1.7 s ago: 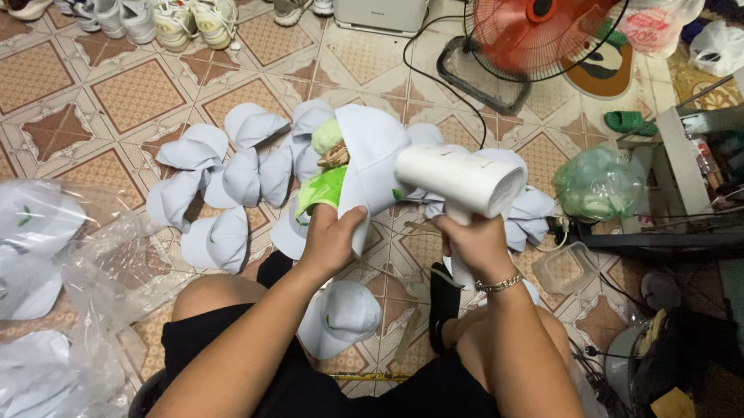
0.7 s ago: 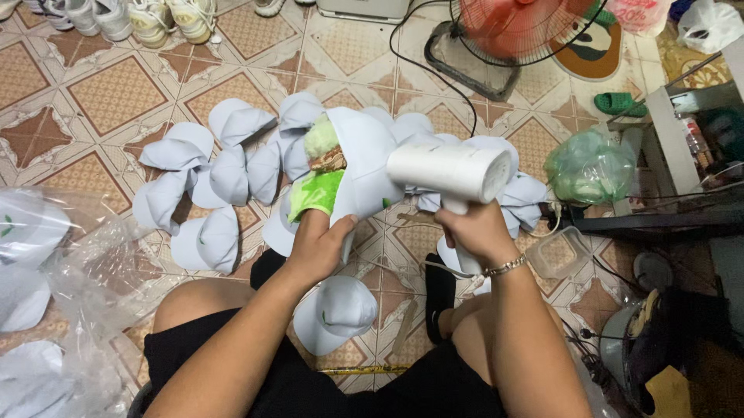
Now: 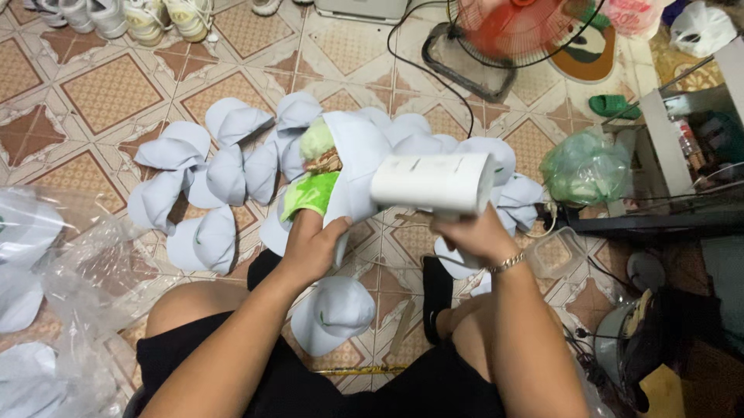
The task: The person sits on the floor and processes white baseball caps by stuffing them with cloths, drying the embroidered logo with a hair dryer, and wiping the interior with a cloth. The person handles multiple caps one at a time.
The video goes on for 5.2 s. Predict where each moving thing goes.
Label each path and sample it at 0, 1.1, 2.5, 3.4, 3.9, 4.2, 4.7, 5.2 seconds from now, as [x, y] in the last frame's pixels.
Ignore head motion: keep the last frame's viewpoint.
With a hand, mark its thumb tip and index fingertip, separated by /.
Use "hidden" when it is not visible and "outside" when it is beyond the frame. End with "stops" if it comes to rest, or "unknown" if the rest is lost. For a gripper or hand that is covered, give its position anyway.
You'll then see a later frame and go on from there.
white baseball cap with sprout logo: [353, 168] [351, 170] [353, 173] [334, 165] [332, 158] [344, 140] [367, 135] [381, 155]
white hair dryer: [435, 188] [430, 187] [444, 168] [368, 256] [369, 267] [378, 292] stops
bright green cloth: [308, 194] [306, 195] [297, 193] [270, 186] [269, 185] [280, 172] [291, 168] [337, 181]
left hand: [346, 219]/[341, 202] [346, 219]/[342, 205] [333, 222]/[337, 195] [286, 188]/[303, 170] [283, 185]/[307, 167] [295, 182]/[321, 165] [307, 187]/[339, 162] [369, 214]/[361, 186]
right hand: [434, 225]/[436, 204] [428, 227]/[433, 209] [433, 211]/[439, 206] [382, 261]/[389, 258] [376, 267]/[376, 260] [362, 219]/[363, 207] [377, 241]/[405, 207] [407, 187]/[413, 175]

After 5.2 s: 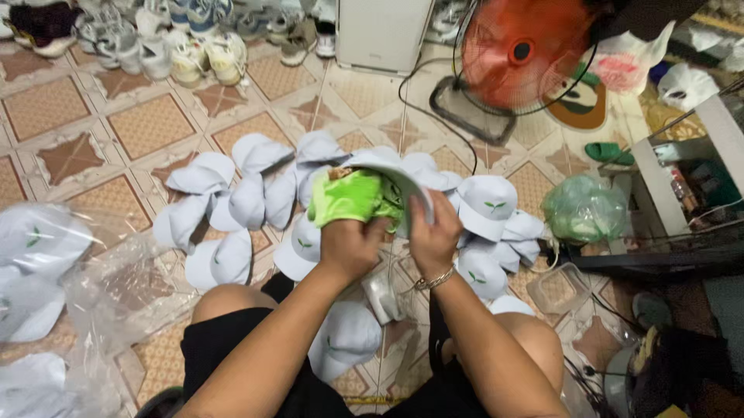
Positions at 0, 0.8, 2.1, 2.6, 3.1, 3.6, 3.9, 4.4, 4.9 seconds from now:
white baseball cap with sprout logo: [393, 172] [415, 190] [418, 167] [365, 190] [336, 189] [399, 186] [373, 201] [331, 262] [320, 314]
bright green cloth: [352, 197] [377, 216] [363, 266] [373, 287] stops
brown patterned cloth: [337, 174] [362, 179] [398, 252] stops
watermelon plush toy: hidden hidden [319, 330] [284, 247] stops
silver spray can: hidden hidden hidden hidden hidden [477, 411] [511, 391] [558, 396] [570, 409]
left hand: [381, 221]/[375, 198] [403, 241]/[403, 217] [369, 269]/[347, 256] [321, 234]/[364, 202] [273, 217]/[316, 183] [366, 208]/[383, 174] [325, 241]/[346, 199] [293, 338]/[296, 254] [248, 396]/[288, 294]
right hand: [415, 200]/[420, 189] [441, 198]/[442, 188] [448, 222]/[432, 202] [372, 258]/[369, 229] [608, 249]/[614, 236] outside/[509, 392] [487, 383]/[518, 374] [636, 377]/[597, 316] [598, 357]/[607, 310]

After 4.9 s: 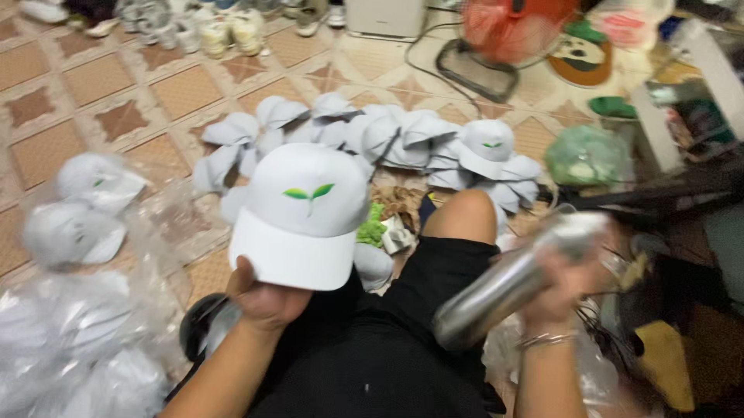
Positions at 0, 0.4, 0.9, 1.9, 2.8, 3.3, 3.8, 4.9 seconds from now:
white baseball cap with sprout logo: [302, 215] [299, 215] [306, 220] [313, 216] [277, 216] [239, 181] [283, 158] [319, 157]
silver spray can: [517, 282] [456, 268] [380, 265] [367, 244] [499, 333] [482, 325] stops
brown cardboard strip: [389, 277] [389, 277] [389, 277] [389, 277] [389, 277] [389, 277] [389, 277] [431, 150]
left hand: [239, 264]/[277, 205] [247, 268]/[286, 208] [238, 274]/[283, 210] [356, 324]/[355, 281] [244, 277]/[258, 219] [269, 276]/[264, 228] [314, 168]/[284, 127] [374, 210]/[350, 152]
right hand: [543, 236]/[562, 208] [447, 240]/[504, 204] [377, 267]/[393, 226] [364, 260]/[371, 201] [484, 342]/[508, 336] [521, 316]/[570, 324] [405, 210]/[411, 210] [443, 168]/[451, 163]

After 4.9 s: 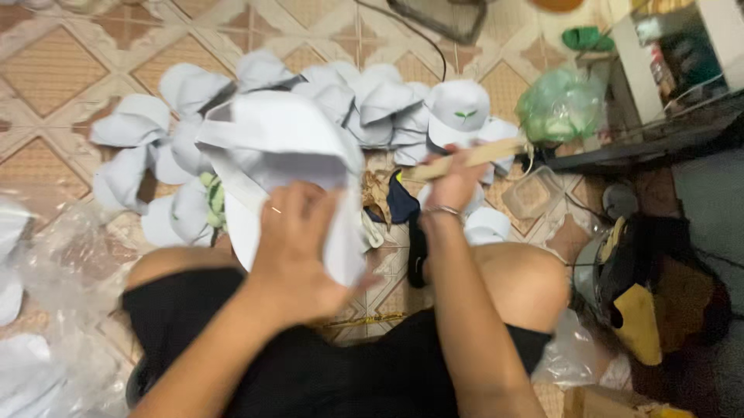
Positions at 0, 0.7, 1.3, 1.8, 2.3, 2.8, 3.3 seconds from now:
white baseball cap with sprout logo: [291, 174] [384, 315] [356, 308] [356, 308] [356, 308] [369, 306] [375, 316]
brown cardboard strip: [463, 160] [408, 347] [379, 397] [356, 402] [346, 343] [344, 273] [345, 323]
left hand: [375, 274]/[341, 186] [419, 402]/[425, 346] [382, 393]/[396, 374] [361, 398]/[364, 383] [349, 383]/[326, 325] [328, 347]/[317, 340] [332, 366]/[324, 366]
right hand: [463, 151]/[475, 143] [415, 367]/[409, 350] [390, 347]/[379, 337] [377, 367]/[367, 338] [375, 363]/[373, 329] [359, 300]/[360, 280] [373, 323]/[362, 311]

